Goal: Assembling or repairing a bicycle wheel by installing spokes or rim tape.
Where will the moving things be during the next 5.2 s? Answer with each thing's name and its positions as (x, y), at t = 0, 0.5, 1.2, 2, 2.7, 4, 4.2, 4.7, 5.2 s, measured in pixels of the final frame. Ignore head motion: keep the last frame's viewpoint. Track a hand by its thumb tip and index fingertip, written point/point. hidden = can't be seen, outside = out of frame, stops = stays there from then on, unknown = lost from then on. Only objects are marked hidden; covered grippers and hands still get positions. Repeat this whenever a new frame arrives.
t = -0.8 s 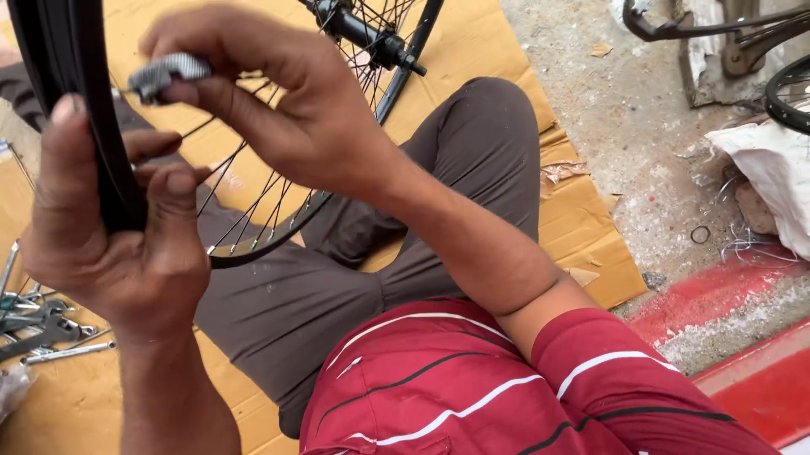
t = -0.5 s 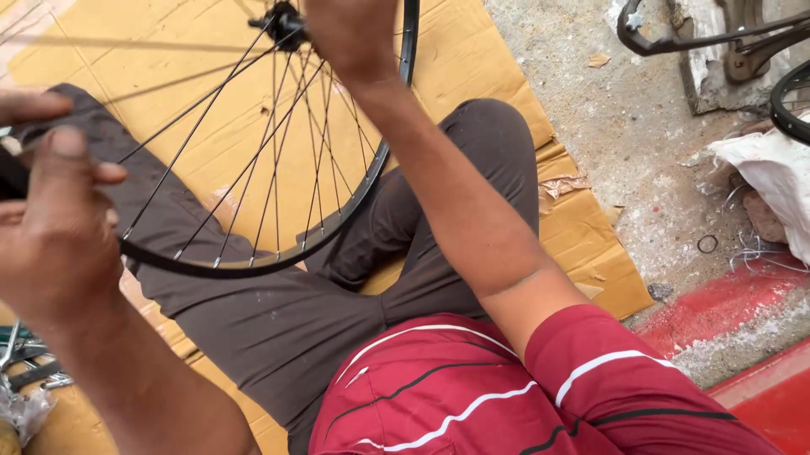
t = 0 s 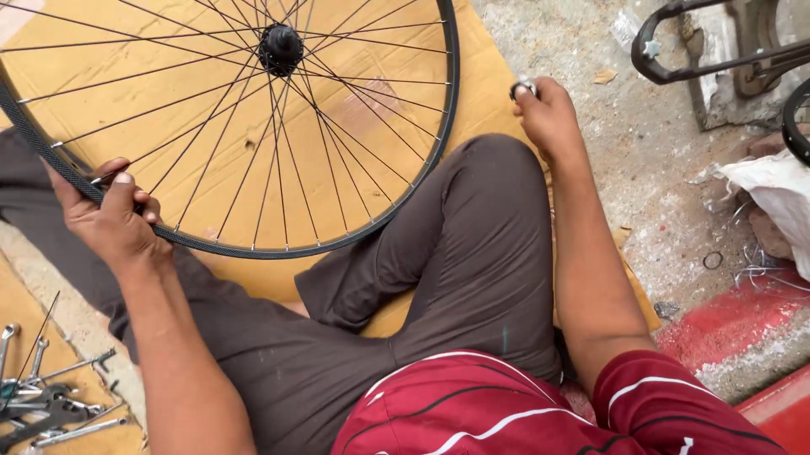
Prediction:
black spoked bicycle wheel: (280, 49) outside outside outside outside (381, 454) outside outside outside
round metal spoke wrench: (523, 90) (577, 7) outside outside outside (233, 410) outside outside (194, 372)
left hand: (128, 183)/(62, 151) (234, 17)/outside (207, 5)/(227, 8) outside outside outside outside outside outside
right hand: (521, 88)/(519, 93) outside/(575, 6) outside/(578, 1) outside outside (223, 452)/(247, 383) outside outside/(136, 448) (176, 379)/(172, 364)

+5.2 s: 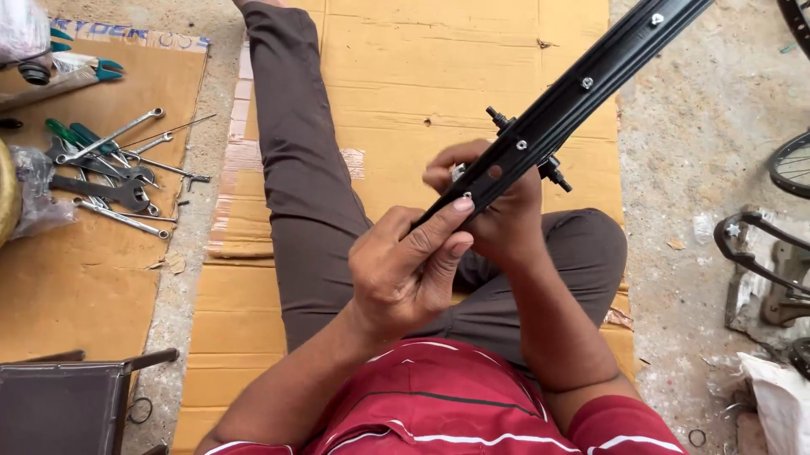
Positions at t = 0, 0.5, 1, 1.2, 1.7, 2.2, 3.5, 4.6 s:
black spoked bicycle wheel: (532, 142) (525, 136) (538, 143) (546, 136) (554, 138) (552, 139) (557, 133) (567, 130)
round metal spoke wrench: (459, 172) (476, 172) (491, 171) (497, 170) hidden hidden (509, 179) (578, 193)
left hand: (475, 236)/(468, 203) (482, 236)/(470, 200) (489, 243)/(480, 196) (495, 245)/(443, 173) (503, 250)/(453, 175) (500, 247)/(450, 179) (505, 249)/(508, 206) (501, 245)/(499, 196)
right hand: (446, 169)/(454, 159) (478, 204)/(491, 161) (492, 215)/(484, 172) (521, 170)/(501, 156) (459, 205)/(491, 150) (528, 204)/(509, 159) (492, 187)/(503, 165) (597, 202)/(600, 185)

